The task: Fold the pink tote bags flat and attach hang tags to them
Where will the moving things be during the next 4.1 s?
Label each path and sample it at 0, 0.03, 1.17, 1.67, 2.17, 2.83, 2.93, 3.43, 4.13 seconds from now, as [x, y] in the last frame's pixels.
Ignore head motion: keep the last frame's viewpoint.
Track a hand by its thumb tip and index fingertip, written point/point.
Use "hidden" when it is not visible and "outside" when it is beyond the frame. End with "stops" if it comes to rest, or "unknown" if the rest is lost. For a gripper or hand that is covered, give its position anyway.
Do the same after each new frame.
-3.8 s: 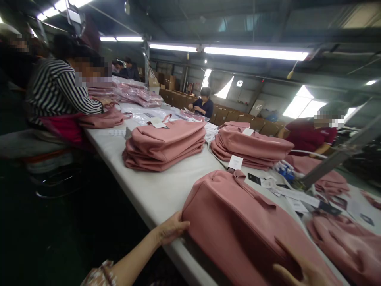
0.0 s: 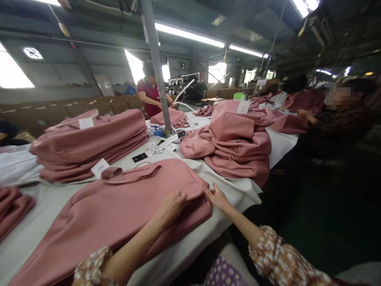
pink tote bag: [122, 214] [123, 214] [124, 223] [130, 219] [137, 216] [133, 222] [134, 221] [126, 222] [132, 228]
left hand: [188, 200]/[186, 201] [187, 198]/[185, 201] [180, 200]/[180, 217] [170, 213]/[174, 201] [168, 211]/[172, 199] [165, 207]/[168, 195] [165, 207]/[167, 195] [179, 228]/[179, 199] [177, 236]/[185, 222]

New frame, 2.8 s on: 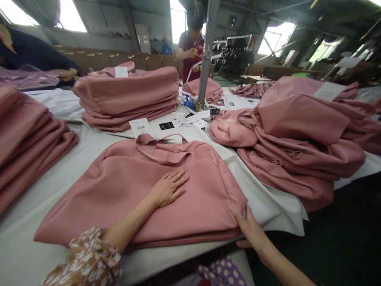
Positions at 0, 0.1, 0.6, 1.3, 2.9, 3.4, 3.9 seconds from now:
pink tote bag: [152, 193] [153, 193] [146, 192] [150, 198] [163, 193] [160, 188] [167, 215]
left hand: [185, 189]/[189, 177] [185, 189]/[188, 177] [198, 222]/[203, 188] [194, 229]/[204, 216] [116, 249]/[124, 218] [79, 219]/[55, 213] [85, 253]/[94, 227]
right hand: [231, 202]/[242, 197] [231, 200]/[237, 198] [233, 185]/[238, 174] [223, 217]/[218, 212] [212, 180]/[211, 167] [216, 171]/[229, 161] [217, 222]/[208, 198]

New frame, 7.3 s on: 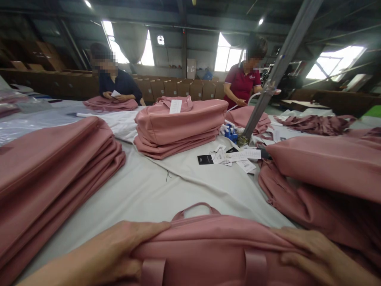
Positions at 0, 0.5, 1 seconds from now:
pink tote bag: [205, 254] [202, 256] [228, 252]
right hand: [283, 257]/[268, 235] [276, 279]/[259, 253] [290, 281]/[275, 261]

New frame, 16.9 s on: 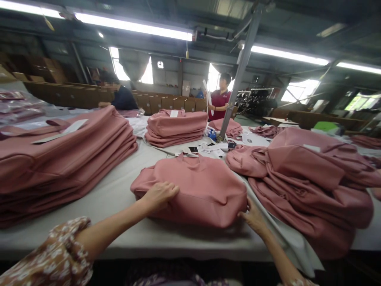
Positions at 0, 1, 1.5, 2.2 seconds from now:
pink tote bag: [193, 189] [203, 197] [202, 189] [186, 192]
left hand: [169, 202]/[175, 194] [171, 198]/[166, 192] [167, 202]/[168, 199] [185, 205]/[198, 182]

